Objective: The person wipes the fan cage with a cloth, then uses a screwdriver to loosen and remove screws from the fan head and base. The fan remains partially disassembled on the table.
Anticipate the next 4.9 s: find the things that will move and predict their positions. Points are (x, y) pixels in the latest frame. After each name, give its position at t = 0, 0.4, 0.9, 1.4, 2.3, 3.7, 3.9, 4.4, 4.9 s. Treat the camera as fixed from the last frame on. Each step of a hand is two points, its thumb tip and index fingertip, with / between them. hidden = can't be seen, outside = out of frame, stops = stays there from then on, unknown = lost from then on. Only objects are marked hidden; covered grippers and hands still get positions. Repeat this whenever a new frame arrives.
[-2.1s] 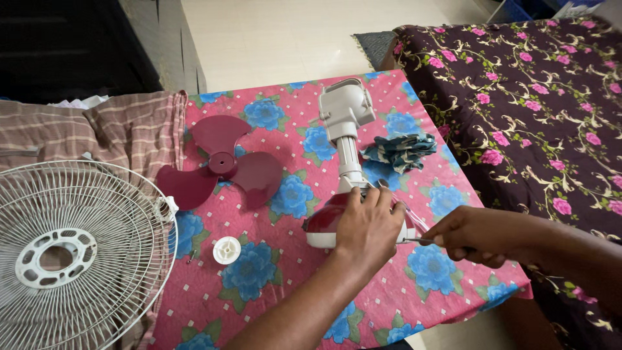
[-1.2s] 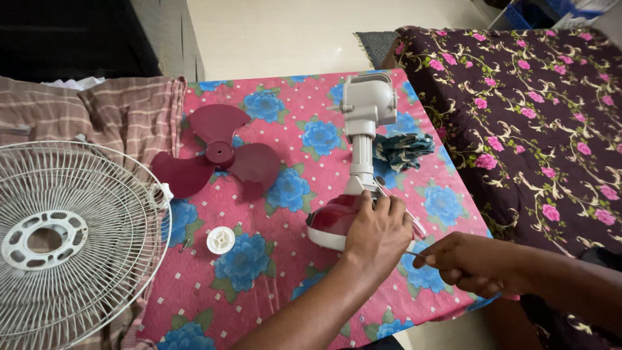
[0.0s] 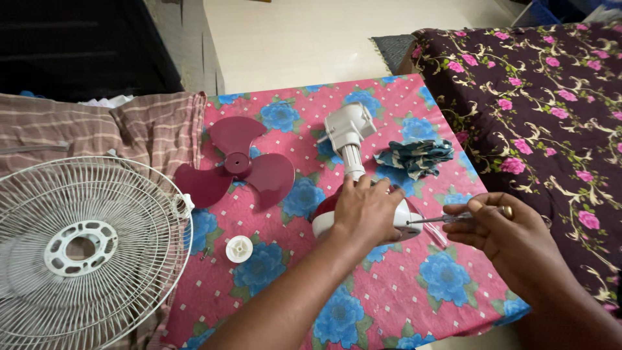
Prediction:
clear-handled screwdriver: (459, 217) (463, 170) (405, 162) (415, 164) (403, 161) (393, 159) (395, 156) (395, 153) (392, 158)
left hand: (409, 238)/(398, 197) (365, 221)/(358, 168) (370, 230)/(364, 189) (373, 229)/(366, 189) (373, 229)/(367, 188) (364, 189)/(370, 184) stops
right hand: (479, 201)/(471, 205) (482, 152)/(472, 155) (418, 144)/(421, 144) (429, 143)/(435, 145) (404, 149)/(411, 140) (411, 133)/(419, 125) (412, 135)/(417, 125) (412, 132)/(407, 118) (411, 135)/(404, 125)

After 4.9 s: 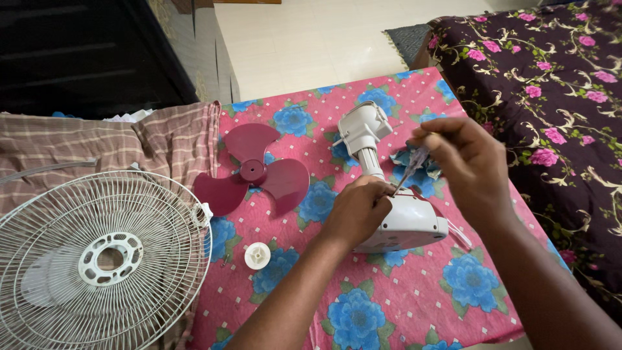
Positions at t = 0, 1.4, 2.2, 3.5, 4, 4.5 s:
clear-handled screwdriver: (413, 165) (380, 204) (449, 159) (470, 158) (460, 167) (452, 162)
left hand: (384, 198)/(391, 192) (389, 202)/(391, 192) (388, 200)/(382, 190) (404, 239)/(402, 191) stops
right hand: (433, 140)/(425, 130) (405, 181)/(398, 177) (415, 188)/(414, 181) (437, 180)/(435, 173) (431, 187)/(429, 187) (425, 191)/(423, 191)

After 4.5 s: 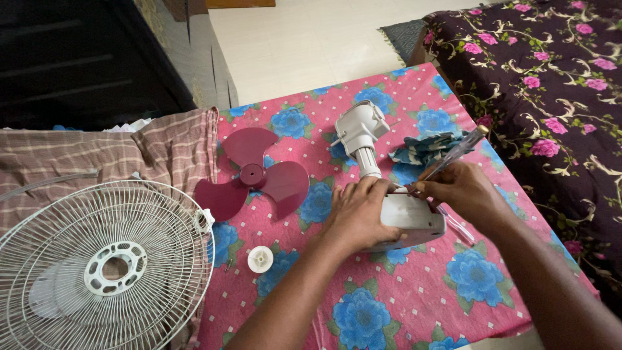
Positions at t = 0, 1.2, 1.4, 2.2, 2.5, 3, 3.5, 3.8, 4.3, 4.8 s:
clear-handled screwdriver: (448, 158) (452, 196) (455, 200) (433, 191) (440, 194) (413, 188) (398, 202) (411, 202) (413, 198) (419, 203)
left hand: (402, 239)/(392, 184) (392, 244)/(402, 194) (391, 243)/(401, 195) (419, 216)/(419, 187) (429, 206)/(435, 186) (411, 210)/(406, 180) (384, 239)/(388, 202) (389, 237)/(394, 205) (389, 239)/(393, 207) (395, 239)/(398, 207)
right hand: (421, 188)/(420, 188) (413, 217)/(412, 216) (416, 219)/(416, 218) (414, 219)/(416, 214) (408, 222)/(402, 207) (419, 166)/(418, 161) (413, 189)/(396, 173) (459, 164)/(439, 173) (450, 161)/(433, 172) (462, 155)/(447, 168)

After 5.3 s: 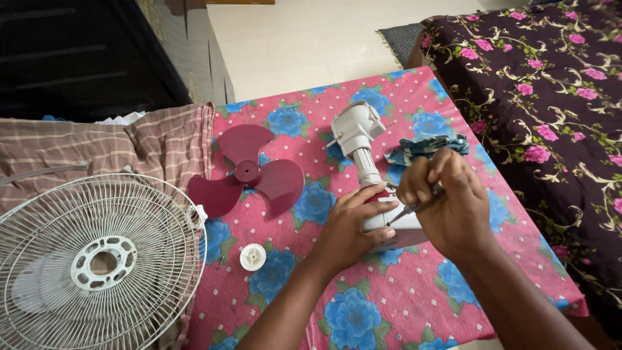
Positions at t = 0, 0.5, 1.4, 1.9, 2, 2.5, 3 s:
white and maroon fan body: (369, 178) (371, 177) (385, 173) (385, 176) (386, 173) (389, 170) (409, 170)
clear-handled screwdriver: (415, 205) (420, 202) (461, 193) (462, 192) (461, 190) (469, 207) (491, 222)
left hand: (392, 237)/(396, 205) (394, 237)/(379, 186) (422, 229)/(419, 183) (425, 230)/(422, 187) (426, 229)/(422, 186) (429, 227)/(418, 186) (448, 227)/(438, 185)
right hand: (458, 159)/(441, 184) (435, 160)/(424, 181) (476, 199)/(460, 186) (465, 200)/(458, 187) (468, 197)/(456, 185) (474, 200)/(483, 219) (498, 221)/(498, 224)

